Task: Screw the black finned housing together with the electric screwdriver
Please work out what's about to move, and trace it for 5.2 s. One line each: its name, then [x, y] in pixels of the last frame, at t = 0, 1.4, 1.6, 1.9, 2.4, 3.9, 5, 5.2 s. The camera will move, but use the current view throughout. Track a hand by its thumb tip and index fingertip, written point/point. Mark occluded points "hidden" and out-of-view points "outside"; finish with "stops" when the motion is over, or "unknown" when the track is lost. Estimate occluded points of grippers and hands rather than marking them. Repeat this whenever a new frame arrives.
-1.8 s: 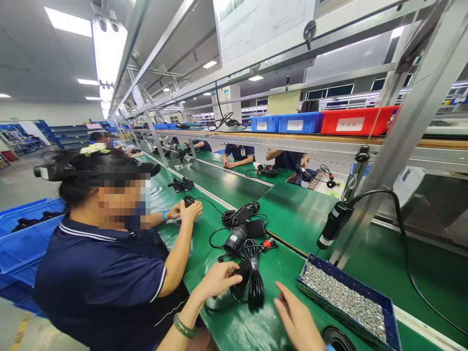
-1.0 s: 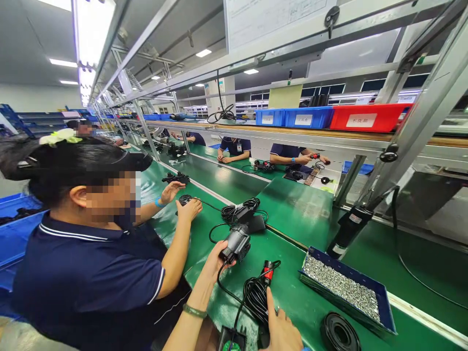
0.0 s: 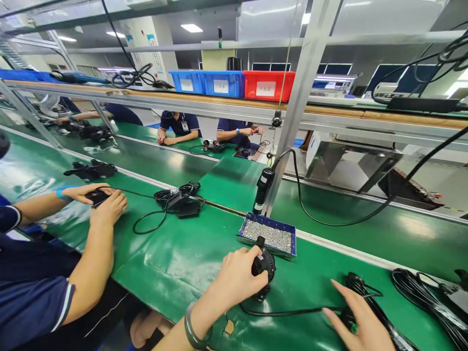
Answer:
left hand: [261, 273]/[262, 259] [261, 233]/[260, 227] [259, 232]/[257, 228] [245, 229]/[248, 229] [244, 256]/[242, 257] [257, 260]/[254, 240] [265, 233]/[263, 227] [259, 228]/[258, 227]
right hand: [328, 310]/[329, 285] [270, 236]/[273, 238] [269, 240]/[272, 240] [276, 231]/[278, 236] [275, 261]/[276, 263] [274, 261]/[269, 245] [268, 241]/[272, 242] [269, 235]/[273, 239]

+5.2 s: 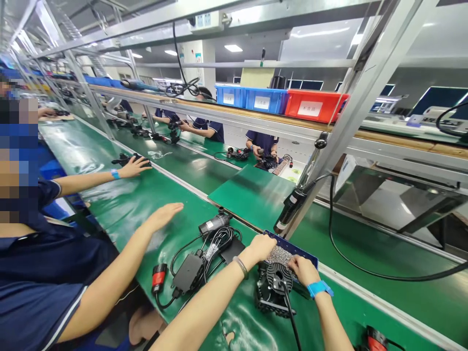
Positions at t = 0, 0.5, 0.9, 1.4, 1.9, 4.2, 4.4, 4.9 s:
black finned housing: [275, 287] [275, 287] [275, 286] [277, 286] [279, 290] [288, 298] [290, 298] [292, 301]
black electric screwdriver: [291, 208] [291, 208] [291, 208] [291, 208] [291, 208] [299, 227] [283, 229] [277, 229]
left hand: [275, 249]/[274, 248] [272, 262]/[272, 261] [267, 265]/[272, 266] [282, 318]/[273, 261] [280, 317]/[277, 269] [287, 326]/[282, 280] stops
right hand: [285, 260]/[288, 264] [286, 265]/[285, 264] [287, 268]/[286, 265] [289, 268]/[282, 257] [296, 264]/[291, 249] [369, 238]/[290, 221] [340, 234]/[280, 226] [337, 242]/[274, 228]

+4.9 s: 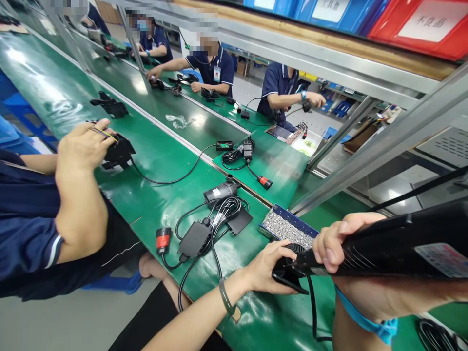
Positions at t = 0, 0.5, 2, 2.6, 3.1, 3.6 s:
black finned housing: [291, 267] [293, 266] [293, 264] [290, 261] [288, 257] [314, 292]
black electric screwdriver: [399, 248] [378, 216] [453, 250] [377, 251] [362, 219] [305, 183]
left hand: [296, 298]/[295, 258] [309, 290]/[298, 261] [286, 262]/[315, 253] [301, 281]/[300, 255] [297, 269]/[301, 237] [320, 231]/[321, 239]
right hand: outside/[344, 226] outside/[351, 196] outside/[435, 229] outside/[366, 257] [441, 222]/[377, 206] [342, 306]/[307, 291]

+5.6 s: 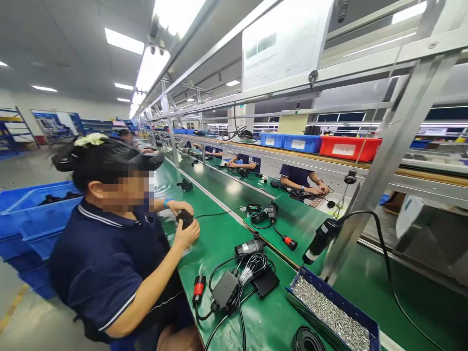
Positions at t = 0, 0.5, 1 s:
left hand: [198, 220]/[209, 217] [237, 239]/[238, 240] [234, 273]/[235, 263]

